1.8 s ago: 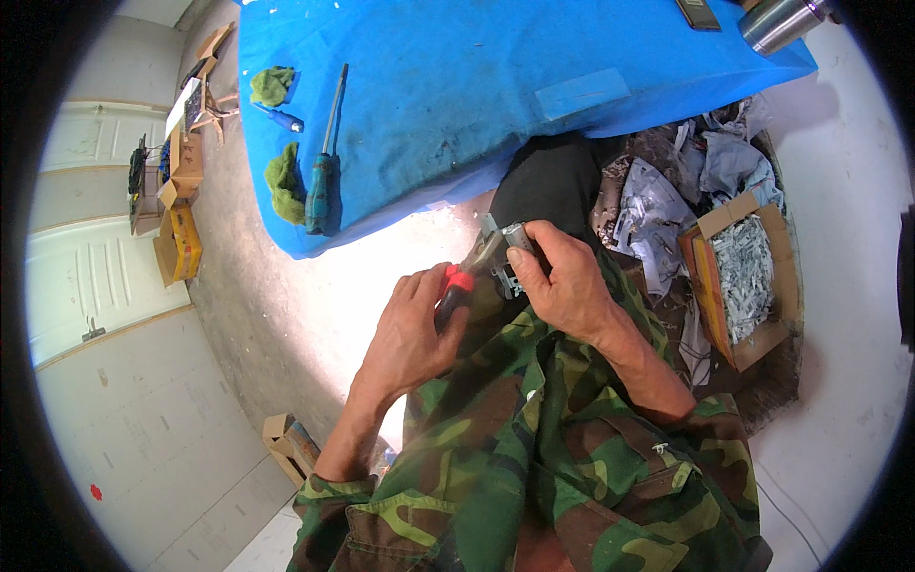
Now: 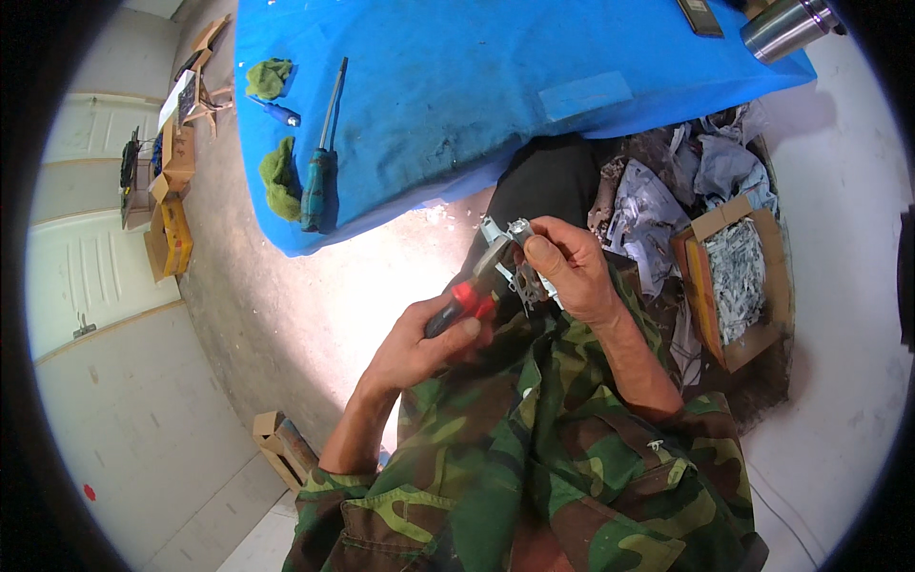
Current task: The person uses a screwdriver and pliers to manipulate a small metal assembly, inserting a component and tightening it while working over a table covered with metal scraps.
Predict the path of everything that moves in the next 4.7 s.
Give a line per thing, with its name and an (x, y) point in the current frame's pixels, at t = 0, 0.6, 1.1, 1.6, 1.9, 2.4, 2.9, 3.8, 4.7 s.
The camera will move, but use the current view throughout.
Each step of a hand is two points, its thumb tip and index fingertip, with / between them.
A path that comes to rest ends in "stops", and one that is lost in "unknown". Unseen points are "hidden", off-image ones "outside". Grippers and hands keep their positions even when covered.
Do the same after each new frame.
red and black handled pliers: (469, 293) (457, 280) (464, 280) (460, 295) (455, 281) (469, 273) (470, 269) (524, 282) (529, 293)
metal bracket assembly with white ceramic igniter: (520, 252) (512, 241) (518, 232) (523, 229) (549, 210) (543, 204) (544, 204) (572, 205) (570, 212)
left hand: (481, 325)/(487, 321) (450, 307)/(448, 281) (465, 314)/(458, 278) (462, 328)/(456, 286) (456, 312)/(445, 272) (467, 305)/(458, 265) (466, 298)/(453, 256) (525, 329)/(503, 273) (415, 395)/(353, 286)
right hand: (528, 246)/(511, 238) (527, 234)/(537, 241) (531, 228)/(527, 227) (538, 225)/(518, 232) (565, 204)/(538, 206) (561, 206)/(542, 201) (557, 207)/(546, 199) (588, 203)/(563, 205) (586, 201)/(561, 213)

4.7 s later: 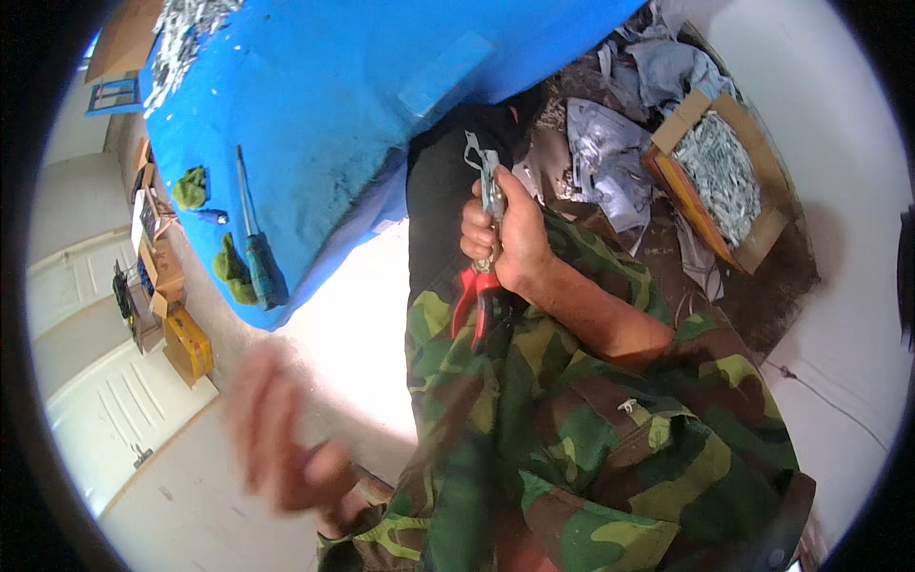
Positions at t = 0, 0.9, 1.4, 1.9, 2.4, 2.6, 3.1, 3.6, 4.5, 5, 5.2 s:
red and black handled pliers: (480, 282) (476, 278) (473, 278) (469, 289) (368, 299) (411, 300) (411, 304) (409, 293) (387, 289) (372, 292) (379, 292)
metal bracket assembly with white ceramic igniter: (489, 186) (487, 182) (488, 182) (475, 190) (456, 209) (452, 216) (441, 213) (432, 232) (451, 246) (452, 255) (453, 243)
right hand: (502, 168)/(479, 191) (496, 166)/(475, 188) (498, 170)/(473, 192) (497, 173)/(456, 193) (474, 195)/(432, 200) (468, 198)/(428, 203) (455, 208)/(435, 198) (446, 225)/(426, 215) (452, 220)/(442, 250) (452, 231)/(445, 264) (458, 220)/(445, 250)

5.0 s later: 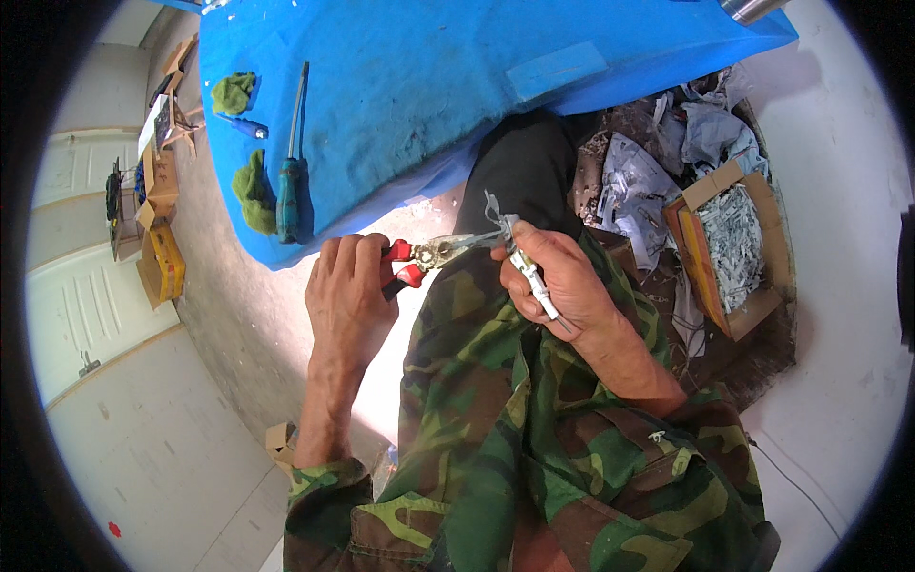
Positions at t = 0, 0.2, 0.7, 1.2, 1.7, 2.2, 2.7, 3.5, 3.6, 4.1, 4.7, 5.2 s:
red and black handled pliers: (410, 260) (419, 263) (446, 281) (459, 288) (442, 278) (437, 263) (400, 248) (427, 234) (429, 236) (436, 236) (435, 216) (453, 247)
metal bracket assembly with white ceramic igniter: (513, 247) (519, 236) (524, 226) (527, 230) (516, 223) (510, 200) (501, 150) (490, 175) (492, 176) (498, 176) (509, 161) (512, 170)
left hand: (381, 271)/(383, 248) (390, 282)/(389, 253) (445, 298)/(430, 278) (470, 301)/(457, 291) (443, 288)/(432, 272) (442, 275)/(430, 249) (414, 264)/(399, 231) (424, 258)/(410, 226) (428, 263)/(412, 233) (436, 266)/(420, 226) (421, 247)/(411, 205) (466, 265)/(459, 250)
right hand: (521, 224)/(502, 254) (532, 216)/(509, 240) (541, 203)/(505, 224) (545, 209)/(510, 229) (533, 215)/(498, 208) (530, 201)/(493, 187) (515, 164)/(493, 146) (516, 192)/(502, 163) (511, 191)/(502, 163) (514, 188)/(507, 160) (517, 172)/(502, 165) (528, 176)/(502, 171)

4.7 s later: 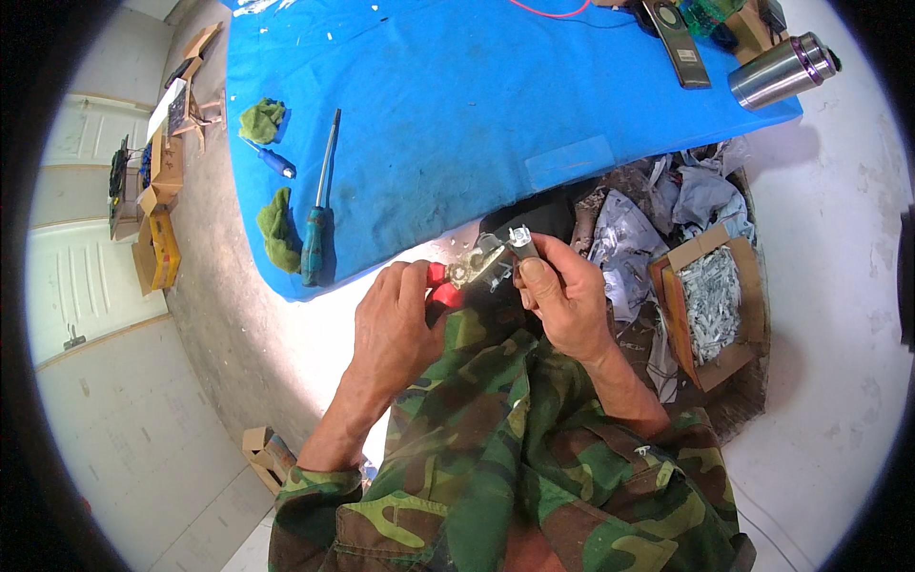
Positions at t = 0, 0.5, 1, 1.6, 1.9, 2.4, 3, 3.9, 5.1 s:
red and black handled pliers: (448, 283) (462, 315) (462, 307) (465, 323) (474, 326) (466, 325) (453, 335) (449, 337) (445, 340)
metal bracket assembly with white ceramic igniter: (518, 250) (520, 263) (517, 260) (512, 291) (512, 289) (515, 290) (509, 305) (507, 307) (510, 293)
left hand: (433, 307)/(429, 273) (472, 332)/(467, 317) (464, 328)/(463, 304) (435, 331)/(438, 303) (437, 327)/(443, 303) (429, 321)/(435, 299) (418, 325)/(426, 308) (419, 320)/(427, 307) (439, 355)/(444, 326)
right hand: (523, 264)/(511, 250) (533, 275)/(511, 259) (534, 269)/(507, 247) (529, 269)/(509, 266) (528, 283)/(509, 274) (532, 282)/(498, 274) (519, 297)/(497, 291) (509, 300)/(526, 326) (518, 291)/(498, 302)

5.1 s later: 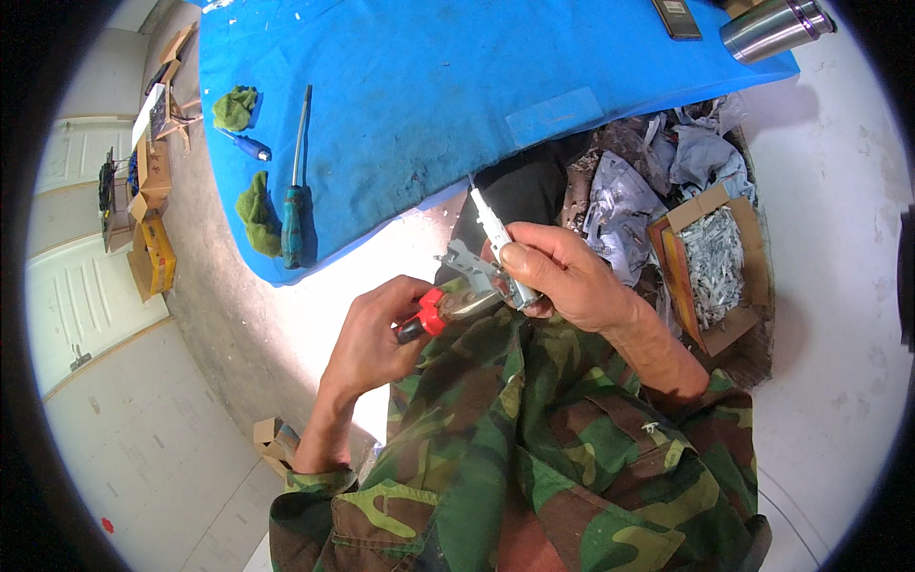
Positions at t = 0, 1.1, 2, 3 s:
red and black handled pliers: (433, 313) (449, 285) (449, 293) (453, 301)
metal bracket assembly with white ceramic igniter: (496, 257) (501, 232) (492, 242) (493, 246)
left hand: (429, 329)/(432, 298) (439, 304)/(434, 264) (434, 308)/(433, 267) (441, 313)/(444, 285)
right hand: (504, 254)/(485, 268) (518, 210)/(491, 230) (508, 217)/(485, 242) (502, 226)/(479, 251)

